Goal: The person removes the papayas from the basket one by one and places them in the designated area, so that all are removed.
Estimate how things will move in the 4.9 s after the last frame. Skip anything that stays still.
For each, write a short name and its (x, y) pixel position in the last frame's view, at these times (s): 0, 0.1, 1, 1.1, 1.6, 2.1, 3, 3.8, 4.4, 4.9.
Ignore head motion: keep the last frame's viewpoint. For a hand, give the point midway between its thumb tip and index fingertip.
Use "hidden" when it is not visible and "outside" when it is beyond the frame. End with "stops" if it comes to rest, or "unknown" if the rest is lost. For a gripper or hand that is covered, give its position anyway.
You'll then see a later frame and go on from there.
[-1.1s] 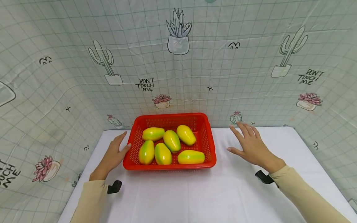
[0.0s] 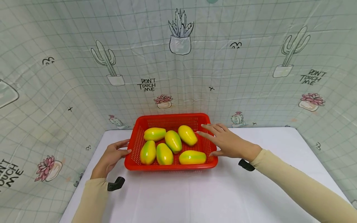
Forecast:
yellow-green papaya: (192, 157) (192, 157) (192, 157) (192, 157) (191, 159) (191, 159) (193, 150) (221, 135) (239, 138) (240, 142)
right hand: (206, 144) (204, 146) (192, 153) (192, 153) (192, 158) (191, 157) (193, 148) (221, 136) (237, 138) (239, 141)

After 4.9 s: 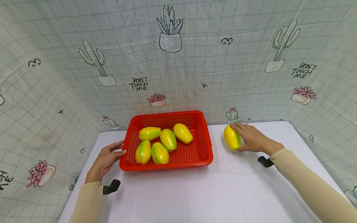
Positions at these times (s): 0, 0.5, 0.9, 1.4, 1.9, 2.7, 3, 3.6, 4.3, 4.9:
yellow-green papaya: (233, 138) (232, 141) (229, 141) (213, 147) stops
right hand: (233, 137) (233, 140) (233, 139) (231, 140) (225, 142) (211, 127) (195, 127) (180, 132) stops

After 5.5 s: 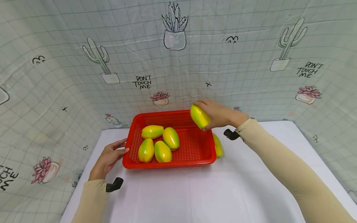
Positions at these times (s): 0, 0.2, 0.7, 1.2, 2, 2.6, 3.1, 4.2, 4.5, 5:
yellow-green papaya: (200, 117) (211, 117) (230, 131) (232, 143) (230, 143) stops
right hand: (199, 116) (210, 116) (228, 129) (229, 140) (228, 141) (223, 130) (199, 128) (172, 136) (170, 138) (170, 139)

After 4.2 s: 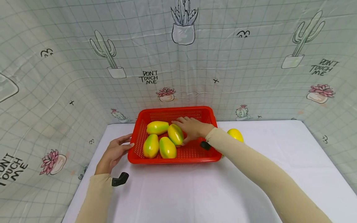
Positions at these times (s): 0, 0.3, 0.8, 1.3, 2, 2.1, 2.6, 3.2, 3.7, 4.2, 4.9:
yellow-green papaya: (176, 135) (176, 135) (175, 136) (183, 132) (207, 122) (212, 121) (240, 121) (260, 135) (258, 143) (257, 143) (261, 142)
right hand: (178, 133) (175, 134) (175, 136) (183, 132) (206, 122) (210, 120) (236, 121) (254, 134) (253, 140) (251, 141) (247, 132)

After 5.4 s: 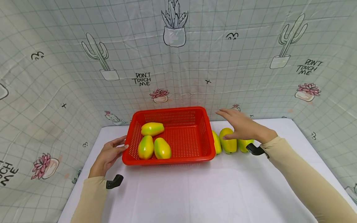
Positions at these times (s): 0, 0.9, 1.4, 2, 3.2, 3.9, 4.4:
right hand: (220, 125) (194, 129) (182, 132) (173, 138) (163, 147) (161, 151) (162, 150)

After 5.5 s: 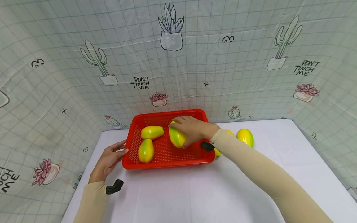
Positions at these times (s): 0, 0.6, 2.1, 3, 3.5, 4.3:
yellow-green papaya: (178, 134) (203, 124) (265, 138) (262, 143) (262, 141) (261, 146)
right hand: (177, 136) (203, 125) (262, 139) (259, 143) (256, 141) (234, 130)

